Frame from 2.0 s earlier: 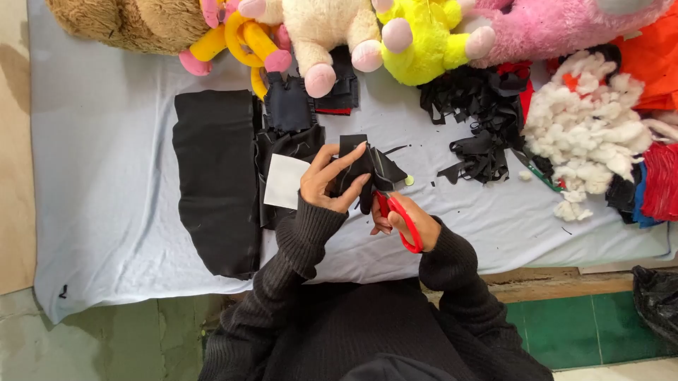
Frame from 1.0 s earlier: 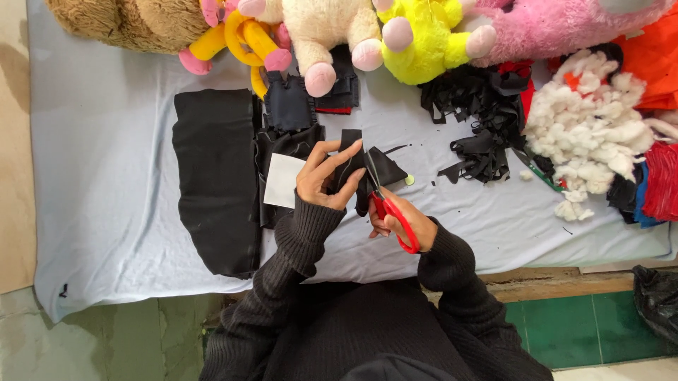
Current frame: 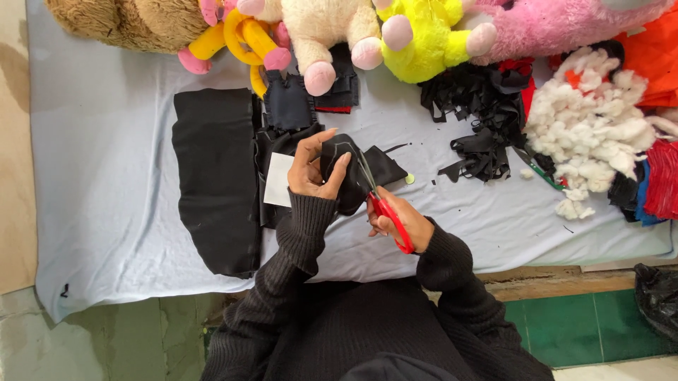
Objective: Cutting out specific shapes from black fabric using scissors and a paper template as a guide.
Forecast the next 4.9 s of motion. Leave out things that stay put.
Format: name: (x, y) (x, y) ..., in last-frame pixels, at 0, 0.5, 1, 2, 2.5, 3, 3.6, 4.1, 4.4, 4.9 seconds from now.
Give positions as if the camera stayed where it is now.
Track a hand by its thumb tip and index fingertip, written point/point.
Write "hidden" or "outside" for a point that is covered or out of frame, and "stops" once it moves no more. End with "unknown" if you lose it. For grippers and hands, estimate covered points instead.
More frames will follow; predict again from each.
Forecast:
red-handled scissors: (378, 201) (379, 198) (379, 198) (380, 198) (377, 198) (381, 198) (382, 198) (392, 196) (396, 202) (399, 204)
black fabric piece with chalk outline: (341, 162) (349, 167) (348, 167) (348, 167) (347, 167) (348, 166) (348, 165) (338, 164) (340, 169) (348, 178)
left hand: (345, 153)/(332, 133) (356, 164)/(344, 142) (353, 164)/(344, 138) (349, 163)/(340, 138) (349, 163)/(339, 138) (350, 164)/(339, 138) (351, 162)/(340, 135) (340, 157)/(345, 144) (360, 172)/(358, 141) (362, 193)/(368, 152)
right hand: (374, 222)/(367, 213) (376, 204)/(363, 211) (378, 204)/(365, 216) (379, 205)/(366, 217) (376, 210)/(360, 208) (379, 205)/(369, 217) (377, 205)/(372, 221) (394, 220)/(372, 209) (403, 229)/(388, 222) (395, 214)/(393, 224)

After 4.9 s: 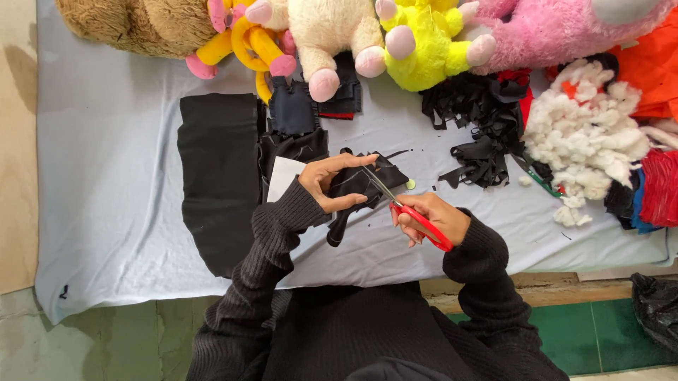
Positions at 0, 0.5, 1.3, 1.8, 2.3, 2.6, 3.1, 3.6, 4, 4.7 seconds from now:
red-handled scissors: (402, 207) (401, 207) (399, 205) (398, 201) (394, 205) (395, 203) (396, 203) (395, 204) (395, 203) (391, 192)
black fabric piece with chalk outline: (353, 181) (353, 181) (354, 181) (349, 177) (348, 179) (349, 179) (349, 180) (349, 180) (349, 179) (354, 159)
left hand: (367, 196)/(373, 156) (371, 198)/(376, 156) (373, 198)/(378, 146) (361, 169)/(360, 172) (369, 172)/(362, 184) (369, 174)/(362, 185) (369, 175)/(362, 185) (367, 173)/(361, 185) (367, 173)/(360, 185) (345, 155)/(334, 134)
right hand: (397, 217)/(395, 227) (393, 215)/(394, 224) (393, 215)/(395, 223) (395, 210)/(393, 219) (391, 223)/(385, 219) (392, 216)/(386, 220) (392, 213)/(391, 222) (392, 214)/(395, 222) (393, 213)/(399, 224) (389, 198)/(388, 213)

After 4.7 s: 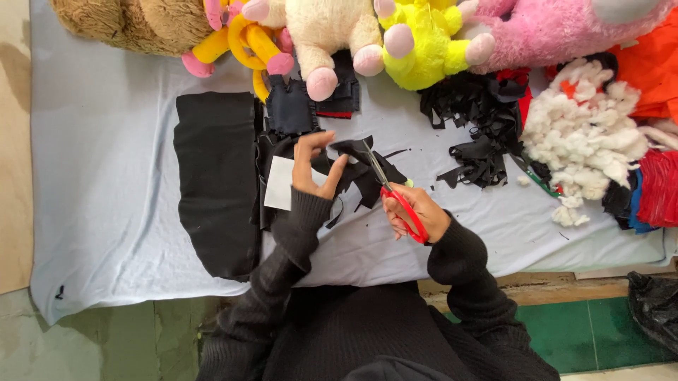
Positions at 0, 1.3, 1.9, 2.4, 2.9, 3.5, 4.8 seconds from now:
red-handled scissors: (389, 192) (369, 203) (366, 210) (377, 209) stops
black fabric piece with chalk outline: (352, 159) (338, 161) (322, 156) (319, 156) (325, 154) stops
left hand: (343, 155)/(332, 134) (326, 165)/(323, 146) (340, 160)/(322, 136) (346, 168)/(335, 137) (350, 172)/(339, 136) (353, 176)/(343, 138) (355, 176)/(343, 137)
right hand: (387, 198)/(386, 213) (372, 206)/(361, 223) (369, 231)/(352, 227) (378, 220)/(367, 227) (379, 217)/(373, 227) stops

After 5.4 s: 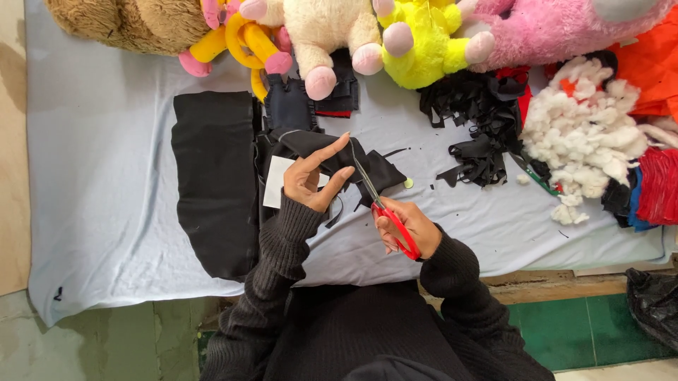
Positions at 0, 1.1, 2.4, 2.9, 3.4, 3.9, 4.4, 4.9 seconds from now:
black fabric piece with chalk outline: (328, 155) (339, 160) (336, 158) (334, 156) (334, 156) (335, 155) (344, 161) (346, 161)
left hand: (349, 170)/(341, 139) (353, 179)/(342, 146) (357, 176)/(341, 139) (358, 174)/(340, 136) (360, 173)/(339, 135) (357, 171)/(341, 137) (366, 182)/(352, 141) (366, 185)/(351, 143)
right hand: (377, 217)/(378, 228) (383, 230)/(371, 225) (380, 216)/(373, 227) (381, 213)/(373, 225) (379, 213)/(373, 225) (381, 225)/(370, 219) (384, 221)/(362, 213) (385, 209)/(369, 220)

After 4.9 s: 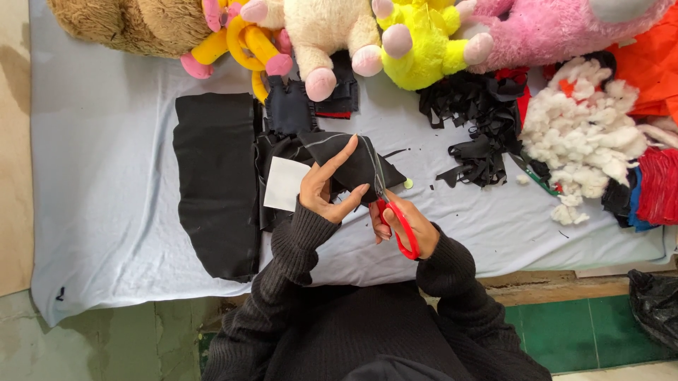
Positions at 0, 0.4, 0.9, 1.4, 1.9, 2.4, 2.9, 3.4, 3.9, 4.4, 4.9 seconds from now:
right hand: (384, 209)/(368, 220) (384, 210)/(371, 220) (387, 210)/(377, 221) (385, 211)/(376, 219) (383, 210)/(377, 221) (379, 227)/(369, 216) (388, 214)/(370, 218) (388, 209)/(373, 219) stops

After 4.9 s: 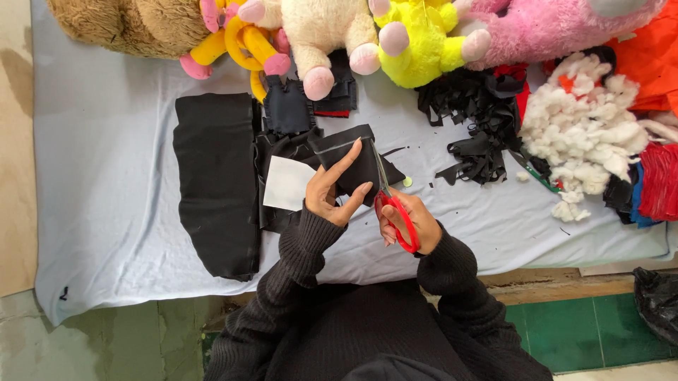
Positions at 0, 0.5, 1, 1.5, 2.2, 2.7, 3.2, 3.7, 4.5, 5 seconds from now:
black fabric piece with chalk outline: (349, 161) (354, 166) (358, 170) (354, 169) (335, 167) (338, 170) (338, 169) (336, 168) (333, 167) (340, 161)
left hand: (367, 184)/(355, 146) (370, 189)/(361, 151) (371, 192)/(364, 155) (368, 189)/(362, 153) (346, 178)/(347, 156) (353, 183)/(356, 156) (352, 182)/(355, 153) (355, 182)/(359, 152) (342, 167)/(342, 138) (327, 147)/(311, 120)
right hand: (383, 205)/(378, 219) (384, 222)/(360, 200) (390, 200)/(365, 206) (385, 199)/(379, 214) (393, 230)/(391, 226) (389, 220)/(392, 228) (389, 219)/(391, 227) (391, 219)/(397, 227) (390, 219)/(398, 228) (389, 214)/(395, 225)

